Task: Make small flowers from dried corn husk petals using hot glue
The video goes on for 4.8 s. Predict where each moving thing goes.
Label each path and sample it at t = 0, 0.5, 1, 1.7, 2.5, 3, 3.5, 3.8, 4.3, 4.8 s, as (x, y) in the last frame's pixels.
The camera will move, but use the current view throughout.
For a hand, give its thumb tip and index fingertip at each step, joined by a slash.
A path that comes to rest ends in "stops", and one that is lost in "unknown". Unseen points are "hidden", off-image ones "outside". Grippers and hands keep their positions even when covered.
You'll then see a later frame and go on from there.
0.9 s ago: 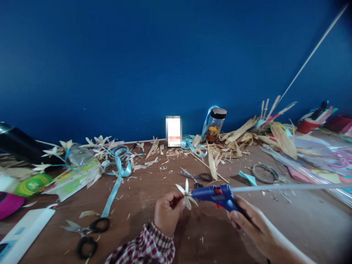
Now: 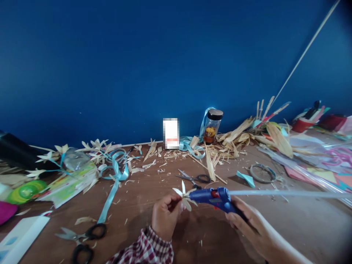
blue hot glue gun: (218, 198) (219, 200) (217, 201) (217, 202) (236, 195) (279, 182) (280, 188) stops
right hand: (231, 214)/(224, 198) (233, 214)/(224, 200) (230, 215)/(222, 202) (230, 217)/(222, 205) (250, 212)/(244, 197) (295, 199)/(292, 188) (219, 210)/(212, 202) (189, 203)/(185, 201) (187, 199)/(182, 195) (189, 196)/(186, 200)

